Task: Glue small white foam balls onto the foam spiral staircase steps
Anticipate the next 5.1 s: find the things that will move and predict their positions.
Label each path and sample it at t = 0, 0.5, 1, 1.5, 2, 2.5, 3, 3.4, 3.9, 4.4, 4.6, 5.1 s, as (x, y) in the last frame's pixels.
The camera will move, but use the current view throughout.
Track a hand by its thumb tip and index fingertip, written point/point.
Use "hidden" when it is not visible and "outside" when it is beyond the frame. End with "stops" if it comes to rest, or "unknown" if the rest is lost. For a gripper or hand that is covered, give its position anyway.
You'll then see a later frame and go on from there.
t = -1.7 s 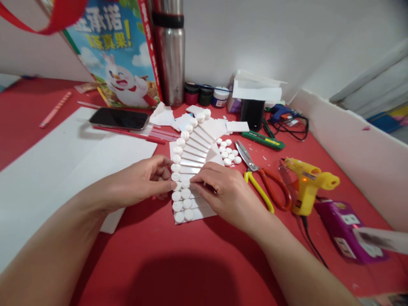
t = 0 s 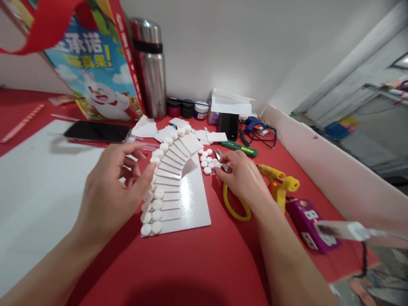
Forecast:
yellow hot glue gun: (280, 184) (280, 184) (279, 184) (277, 184) (306, 171) (239, 185) (234, 189) stops
small white foam ball: (215, 171) (184, 182) (177, 186) (181, 191) (174, 182) (172, 174) (172, 176) (172, 178) (173, 177) (173, 179) (174, 179) (171, 175)
left hand: (155, 166)/(146, 149) (179, 194)/(186, 179) (183, 192)/(175, 181) (180, 194)/(179, 186) (174, 183)/(175, 176) (170, 176)/(168, 171) (174, 179)/(169, 173) (173, 181)/(170, 174) (173, 180)/(169, 172) (172, 181)/(170, 173) (173, 181)/(172, 173) (169, 177)/(167, 171)
right hand: (219, 168)/(221, 166) (180, 189)/(188, 182) (249, 190)/(253, 198) (266, 194)/(279, 205) (278, 185)/(279, 194) (227, 198)/(220, 207) (224, 203)/(219, 213) (222, 201)/(220, 212) stops

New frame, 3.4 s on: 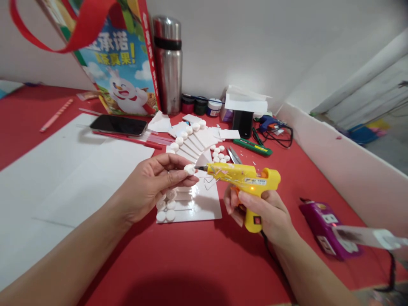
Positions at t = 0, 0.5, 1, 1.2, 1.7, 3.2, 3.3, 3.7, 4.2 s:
yellow hot glue gun: (251, 183) (249, 184) (250, 183) (251, 183) (251, 183) (292, 189) stops
small white foam ball: (189, 169) (189, 168) (190, 170) (190, 170) (188, 166) (185, 169) (186, 170) (181, 167) (180, 169)
left hand: (190, 172)/(186, 166) (190, 171)/(186, 164) (189, 172)/(187, 165) (190, 172)/(189, 165) (187, 168)/(184, 162) (183, 176)/(187, 167) (184, 176)/(187, 171) (180, 168)/(175, 168) (179, 169)/(179, 168)

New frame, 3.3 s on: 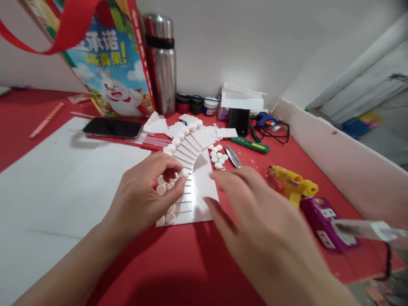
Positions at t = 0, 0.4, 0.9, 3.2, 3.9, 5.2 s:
small white foam ball: (184, 173) (178, 169) (178, 171) (170, 177) stops
left hand: (182, 179)/(185, 173) (177, 170)/(173, 170) (176, 171)/(177, 171) (171, 187)/(173, 169) (171, 179)/(173, 166) (176, 177)/(172, 170)
right hand: (211, 195)/(199, 185) (186, 176)/(181, 173) (182, 174)/(182, 172) (174, 179)/(172, 178) (184, 175)/(177, 172) (176, 180)/(171, 179)

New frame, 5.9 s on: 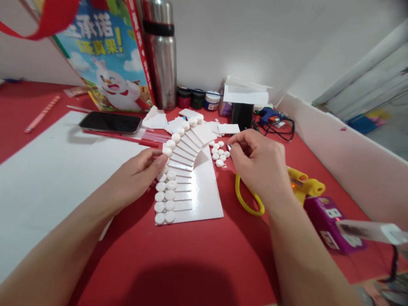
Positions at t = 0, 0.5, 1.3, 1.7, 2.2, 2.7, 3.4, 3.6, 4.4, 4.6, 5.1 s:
yellow hot glue gun: (302, 185) (302, 185) (302, 185) (302, 185) (302, 185) (323, 190) (250, 183) (248, 182) (245, 181) stops
small white foam ball: (219, 163) (220, 162) (199, 164) (187, 168) (185, 165) (186, 169) (181, 163) stops
left hand: (169, 158)/(168, 161) (183, 170)/(184, 150) (188, 175)/(187, 150) (190, 174)/(190, 158) (185, 170)/(187, 157) (184, 171)/(187, 163) (182, 162)/(180, 158) (183, 164)/(180, 160) (183, 166)/(180, 160) (182, 166)/(178, 158) (182, 166)/(177, 157)
right hand: (237, 147)/(229, 147) (224, 166)/(222, 163) (202, 169)/(200, 164) (195, 174)/(189, 161) (292, 213)/(307, 225) (296, 192)/(298, 197) (239, 194)/(228, 202) (233, 191)/(225, 202) (228, 191)/(224, 203) (230, 190)/(226, 203) (229, 193)/(227, 206)

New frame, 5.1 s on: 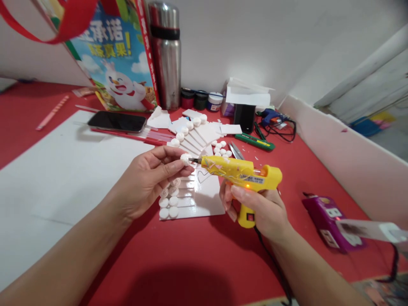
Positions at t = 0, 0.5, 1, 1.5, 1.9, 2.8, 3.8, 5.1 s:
yellow hot glue gun: (247, 178) (250, 177) (249, 177) (294, 167) (306, 181) (299, 182) stops
small white foam ball: (186, 159) (186, 159) (186, 158) (185, 157) (178, 152) (186, 164) (176, 162) (176, 162)
left hand: (188, 163)/(182, 155) (187, 161)/(184, 154) (187, 161)/(184, 153) (184, 159)/(180, 153) (175, 154)/(173, 146) (186, 168)/(184, 164) (161, 147)/(160, 146) (174, 160)/(171, 154)
right hand: (232, 189)/(230, 201) (233, 186)/(231, 200) (233, 185)/(232, 200) (268, 177)/(252, 179) (286, 178)/(288, 187) (264, 223)/(260, 200) (187, 166)/(188, 158) (182, 166)/(175, 164)

